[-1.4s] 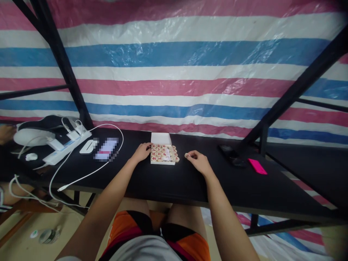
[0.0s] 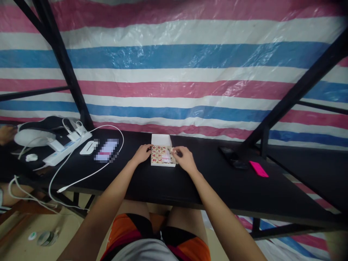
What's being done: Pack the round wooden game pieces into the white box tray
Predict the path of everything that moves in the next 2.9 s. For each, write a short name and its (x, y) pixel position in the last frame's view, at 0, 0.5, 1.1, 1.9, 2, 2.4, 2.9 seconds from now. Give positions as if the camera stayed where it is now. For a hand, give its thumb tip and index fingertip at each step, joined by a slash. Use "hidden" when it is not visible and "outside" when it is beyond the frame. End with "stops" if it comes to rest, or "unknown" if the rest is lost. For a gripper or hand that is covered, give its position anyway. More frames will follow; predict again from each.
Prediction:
right hand: (174, 152)/(174, 152) (181, 154)/(180, 154) (169, 156)/(166, 152) (182, 153)/(182, 150) (185, 155)/(184, 152) (184, 160)/(181, 153) (182, 159)/(180, 152)

